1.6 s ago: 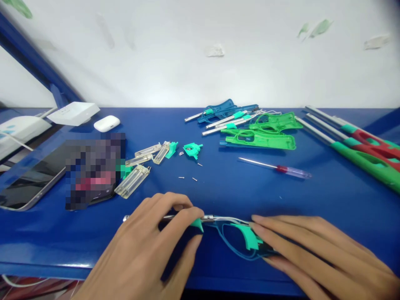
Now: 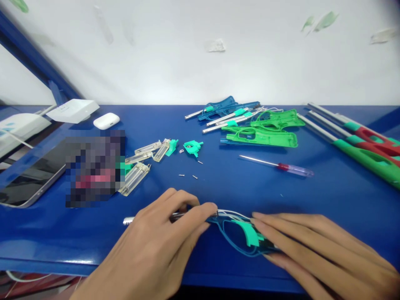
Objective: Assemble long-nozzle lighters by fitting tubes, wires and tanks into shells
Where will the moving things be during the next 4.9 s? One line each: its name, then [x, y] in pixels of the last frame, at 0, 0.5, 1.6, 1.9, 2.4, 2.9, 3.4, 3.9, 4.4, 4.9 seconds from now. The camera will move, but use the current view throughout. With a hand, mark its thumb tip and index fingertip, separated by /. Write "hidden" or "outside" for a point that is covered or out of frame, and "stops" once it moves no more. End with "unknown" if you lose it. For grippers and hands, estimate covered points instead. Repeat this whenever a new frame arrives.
metal nozzle tube with green collar and wires: [171, 217] [175, 217] [175, 210] [176, 209] [177, 207] [176, 212] [175, 211] [176, 213] stops
left hand: [191, 220]/[216, 209] [174, 219]/[222, 210] [175, 216]/[214, 211] [173, 216]/[214, 217] [167, 216]/[216, 218] [162, 229]/[217, 220] [167, 237]/[220, 223] [196, 237]/[224, 222] [170, 218]/[205, 216] [212, 237]/[229, 219]
right hand: [288, 264]/[263, 251] [285, 260]/[261, 251] [260, 259]/[245, 225] [269, 259]/[250, 229] [285, 260]/[262, 247] [288, 266]/[264, 253] [287, 264]/[263, 254] [270, 270]/[241, 231] [282, 250]/[247, 225] [295, 268]/[262, 232]

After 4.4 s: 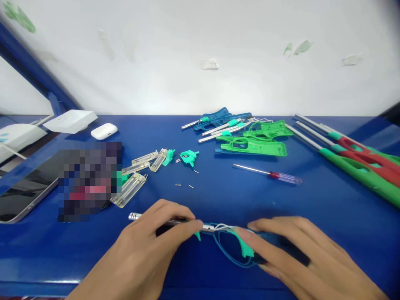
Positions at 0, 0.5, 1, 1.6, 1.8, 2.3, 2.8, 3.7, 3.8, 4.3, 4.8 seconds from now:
left hand: [166, 229]/[201, 226] [206, 247]/[224, 229] [191, 226]/[217, 227] [190, 223]/[207, 233] [184, 226]/[208, 233] [174, 237]/[211, 223] [183, 240]/[212, 230] [177, 236]/[230, 224] [177, 238]/[231, 225] [178, 240]/[232, 226] [177, 245]/[234, 225]
right hand: [276, 259]/[241, 235] [287, 277]/[254, 241] [282, 270]/[253, 234] [283, 272]/[259, 238] [281, 272]/[258, 248] [280, 269]/[255, 245] [279, 267]/[258, 246] [271, 258]/[246, 231] [271, 258]/[246, 231] [276, 260]/[246, 224] [271, 258]/[240, 231]

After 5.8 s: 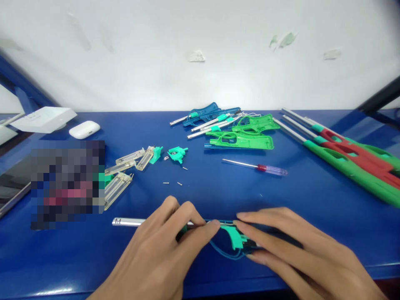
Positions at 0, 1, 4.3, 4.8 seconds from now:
screwdriver with red and clear handle: [259, 167] [258, 168] [262, 184] [262, 184]
left hand: [176, 229]/[221, 223] [176, 229]/[214, 220] [211, 245]/[211, 228] [195, 223]/[212, 228]
right hand: [260, 250]/[236, 232] [264, 184]/[252, 166] unknown

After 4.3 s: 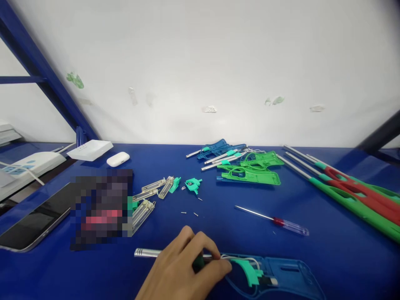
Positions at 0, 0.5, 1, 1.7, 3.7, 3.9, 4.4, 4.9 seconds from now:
blue shell cover half: [234, 182] [234, 182] [234, 182] [234, 182] [262, 281] [260, 280] [260, 277] [318, 235]
green shell half: [251, 176] [251, 176] [251, 176] [249, 170] [252, 185] stops
left hand: [230, 286]/[228, 266] [212, 260]/[229, 266] [230, 293]/[229, 263] [232, 299]/[225, 263] [206, 262]/[225, 257] [212, 262]/[226, 252] [205, 258]/[224, 247] [226, 267]/[229, 234]

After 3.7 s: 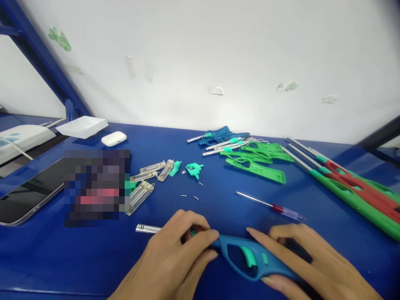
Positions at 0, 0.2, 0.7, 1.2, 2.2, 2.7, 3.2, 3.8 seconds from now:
blue shell cover half: [258, 258] [257, 257] [258, 254] [319, 220] [299, 220] [286, 220] hidden hidden
clear plastic fuel tank: [141, 199] [141, 199] [141, 199] [141, 199] [141, 199] [141, 199] [146, 196] [150, 201]
left hand: [205, 240]/[224, 236] [210, 240]/[225, 232] [205, 236]/[223, 227] [224, 245]/[229, 216] [211, 238]/[218, 242] [171, 221]/[193, 216] [132, 207]/[142, 200] [124, 207]/[144, 201]
right hand: [286, 280]/[260, 256] [285, 278]/[260, 250] [278, 276]/[252, 237] [318, 229]/[304, 205] [197, 191]/[176, 192] [188, 173]/[189, 169] [188, 175]/[190, 172] [184, 179]/[184, 175]

